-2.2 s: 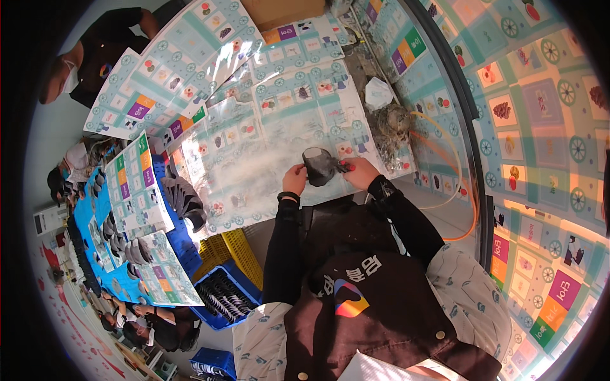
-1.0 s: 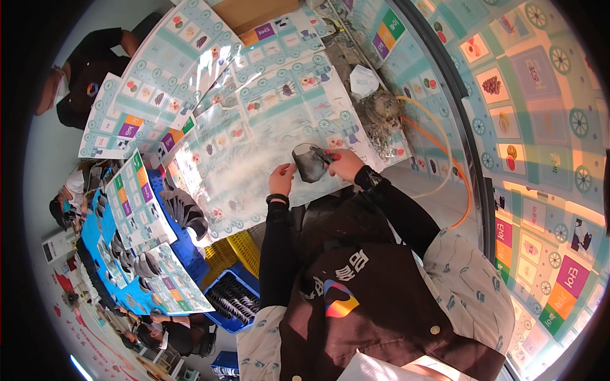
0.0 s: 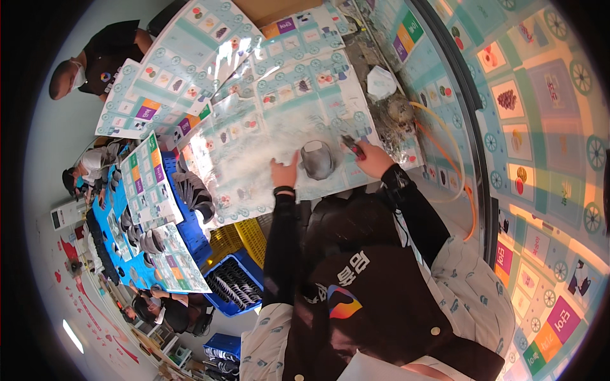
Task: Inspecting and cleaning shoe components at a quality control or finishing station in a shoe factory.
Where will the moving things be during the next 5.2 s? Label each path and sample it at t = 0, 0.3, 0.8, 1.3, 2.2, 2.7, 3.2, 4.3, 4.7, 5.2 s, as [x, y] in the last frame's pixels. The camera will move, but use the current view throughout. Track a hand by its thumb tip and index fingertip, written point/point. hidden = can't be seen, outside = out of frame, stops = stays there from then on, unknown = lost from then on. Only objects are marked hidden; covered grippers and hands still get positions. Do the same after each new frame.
dark shoe toe cap with white patch: [317, 160] [324, 152] [237, 177] [159, 238] [165, 237] stops
dark shoe toe cap with white patch: hidden hidden hidden hidden [206, 213] [221, 226] [306, 182] [320, 164] stops
spray gun with red handle: [354, 147] [382, 154] [369, 153] [369, 158] [369, 158] [369, 158] [372, 155] [336, 165] [341, 165] [336, 179]
left hand: [300, 151]/[274, 157] [344, 150]/[302, 143] [265, 175]/[225, 168] [174, 233]/[150, 235] [220, 204]/[230, 209] [236, 226]/[234, 224] [306, 184]/[301, 178] [312, 165]/[310, 159] stops
right hand: [360, 160]/[357, 153] [382, 164]/[384, 149] [376, 155]/[374, 147] [334, 171]/[331, 163] [316, 197]/[314, 189] [363, 188]/[367, 185] [383, 168]/[385, 146] [344, 166]/[343, 164] [350, 170]/[350, 167] [346, 179]/[345, 175]

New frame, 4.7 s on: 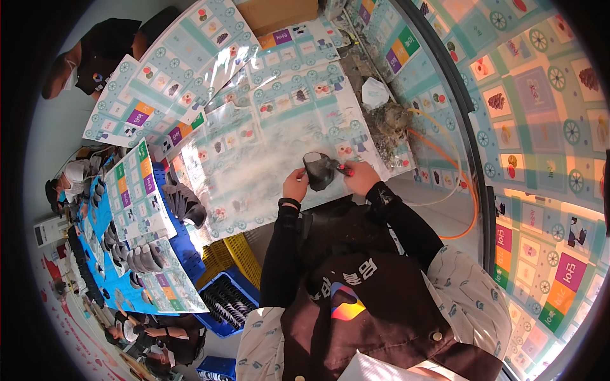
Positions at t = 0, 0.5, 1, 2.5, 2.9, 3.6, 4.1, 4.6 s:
spray gun with red handle: [342, 169] [338, 182] [349, 172] [329, 165] [326, 162] [325, 162] [325, 162] [328, 174]
left hand: [305, 173]/[303, 167] [301, 174]/[299, 167] [305, 172]/[304, 166] [275, 172]/[267, 174] [272, 180]/[264, 181] [272, 178]/[265, 179] [271, 177]/[264, 178] [276, 174]/[266, 178]
right hand: [348, 174]/[346, 172] [344, 183]/[342, 179] [354, 177]/[353, 174] [335, 171]/[331, 167] [334, 166]/[331, 164] [333, 166]/[330, 165] [333, 167]/[330, 166] [341, 178]/[336, 175]

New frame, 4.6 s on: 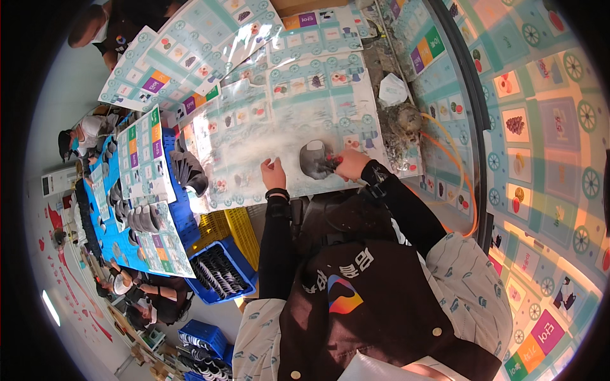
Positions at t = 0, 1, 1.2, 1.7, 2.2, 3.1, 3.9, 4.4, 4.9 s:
dark shoe toe cap with white patch: [316, 159] [184, 202] [155, 217] [150, 222] [156, 226] stops
spray gun with red handle: [331, 163] [394, 141] [394, 141] [394, 141] hidden hidden hidden hidden hidden
left hand: [280, 154]/[270, 156] [202, 201]/[169, 202] [171, 215]/[145, 219] [166, 217]/[144, 228] [174, 318]/[178, 315] [218, 373]/[225, 353] [232, 344]/[231, 340] outside outside
right hand: [342, 170]/[338, 165] [346, 158]/[341, 148] [313, 168]/[308, 160] [255, 203]/[249, 197] [203, 242]/[199, 240] [165, 343]/[200, 361] [190, 365]/[167, 352] [214, 374]/[203, 374] [188, 365]/[167, 359]

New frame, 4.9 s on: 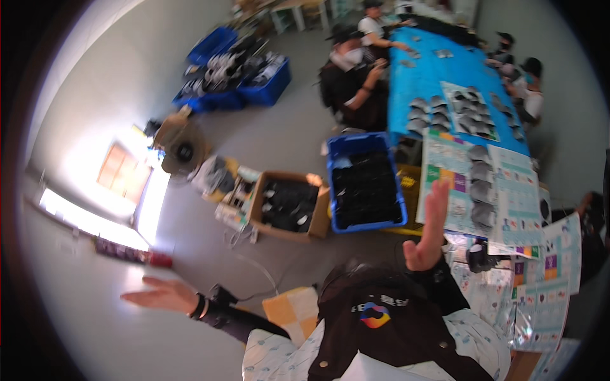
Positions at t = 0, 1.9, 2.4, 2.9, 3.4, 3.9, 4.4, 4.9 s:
left hand: [146, 284]/[129, 278] [352, 232]/[355, 247] [350, 233]/[357, 244] [366, 250]/[365, 247] [367, 250]/[371, 228] [201, 359]/[242, 367] [345, 224]/[363, 213] [331, 209]/[363, 208]
right hand: [409, 238]/[430, 188] [441, 247]/[448, 218] [378, 276]/[398, 272] [407, 250]/[410, 238] [409, 251]/[409, 248] [410, 250]/[408, 248] [406, 254]/[405, 234] [495, 311]/[476, 327]

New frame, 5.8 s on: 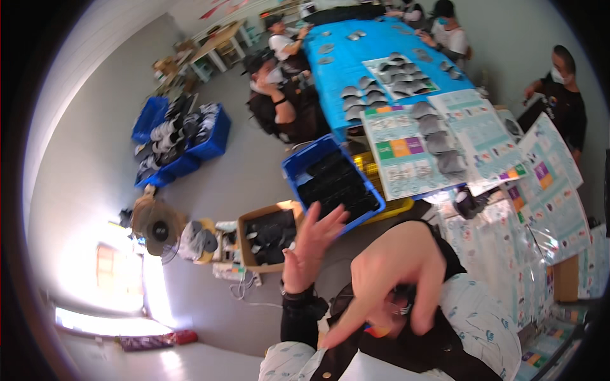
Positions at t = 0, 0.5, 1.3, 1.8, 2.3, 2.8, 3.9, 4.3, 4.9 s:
dark shoe toe cap with white patch: [466, 204] [466, 204] [466, 204] [461, 204] [458, 211] [393, 217] [323, 285] [336, 299] [337, 304]
left hand: [287, 249]/[312, 196] [325, 237]/[350, 238] [339, 267]/[340, 269] [357, 239]/[356, 239] [373, 230]/[370, 230] [380, 226]/[384, 227] [318, 281]/[320, 271] [326, 290]/[335, 279] [325, 291]/[331, 276]
right hand: [417, 325]/[331, 326] [330, 201]/[327, 199] [475, 231]/[477, 230] [465, 211]/[474, 211] [457, 213]/[464, 213] [401, 220]/[408, 217] [415, 305]/[429, 241] [498, 376]/outside unknown

